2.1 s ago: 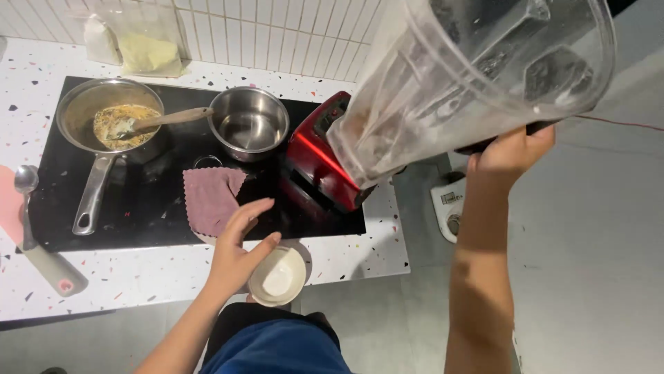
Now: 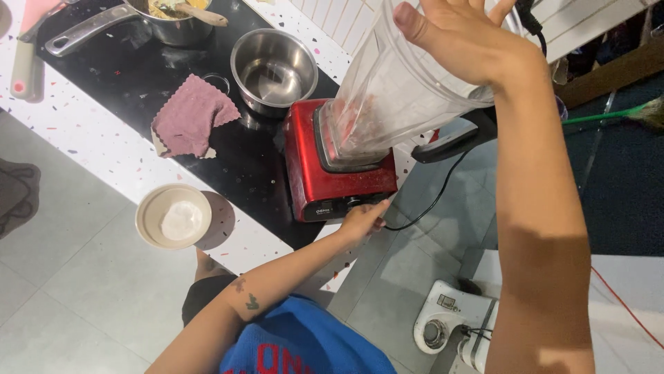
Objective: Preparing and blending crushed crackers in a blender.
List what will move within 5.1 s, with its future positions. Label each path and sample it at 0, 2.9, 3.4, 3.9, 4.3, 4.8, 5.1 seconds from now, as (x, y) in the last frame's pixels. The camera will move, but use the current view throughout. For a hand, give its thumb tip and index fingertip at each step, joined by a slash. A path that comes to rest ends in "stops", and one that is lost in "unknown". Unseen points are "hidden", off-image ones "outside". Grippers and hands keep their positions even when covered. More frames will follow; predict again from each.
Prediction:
small white bowl: (173, 216) (173, 216) (173, 216) (173, 216) (173, 216) (173, 209) (127, 173)
left hand: (387, 209)/(383, 208) (378, 206)/(378, 213) (372, 211)/(374, 217) (222, 262)/(234, 256) (197, 272)/(202, 264) (160, 233)/(164, 226) (120, 199)/(124, 195)

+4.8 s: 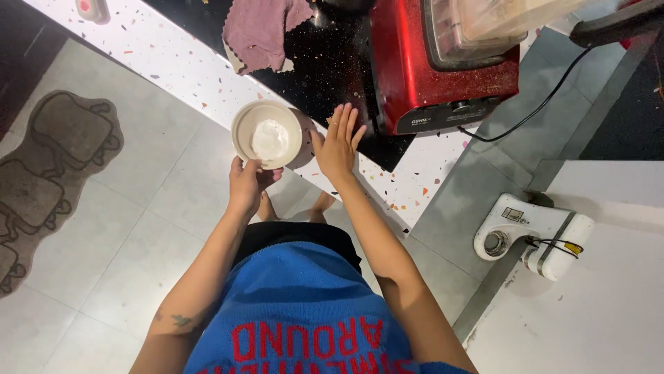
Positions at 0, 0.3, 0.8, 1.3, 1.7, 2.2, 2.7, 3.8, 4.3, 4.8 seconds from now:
small white bowl: (267, 134) (215, 99) (178, 61) stops
pink cloth: (261, 31) (261, 31) (261, 31) (270, 18) outside outside stops
left hand: (257, 159)/(256, 151) (213, 127)/(215, 123) (160, 81)/(157, 92) (268, 64)/(272, 32) outside (384, 162)/(393, 135) (449, 223)/(456, 200) (512, 103)/(504, 93) unknown
right hand: (315, 134)/(347, 108) (332, 130)/(365, 105) (302, 70)/(331, 38) (319, 86)/(337, 60) (348, 146)/(355, 138) (375, 206)/(386, 184) (489, 241)/(500, 217) outside outside outside

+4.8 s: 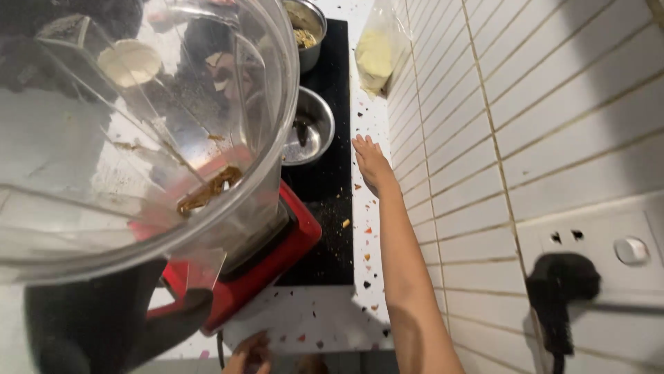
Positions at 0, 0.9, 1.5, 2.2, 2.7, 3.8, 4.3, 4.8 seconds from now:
pile of cracker crumbs: hidden (366, 242) (369, 256) (371, 258) (360, 298) (363, 307) (323, 319) (311, 317)
left hand: (262, 366)/(256, 344) (272, 347)/(271, 328) (273, 348)/(274, 332) (281, 356)/(288, 344) (313, 369)/outside (320, 344)/(335, 352) (315, 339)/(334, 349) (300, 336)/(323, 346)
right hand: (358, 155)/(354, 139) (368, 197)/(374, 180) (369, 202)/(361, 186) (378, 250)/(373, 229) (364, 307)/(358, 285) (382, 295)/(381, 271) (329, 319)/(332, 294) (320, 318)/(316, 292)

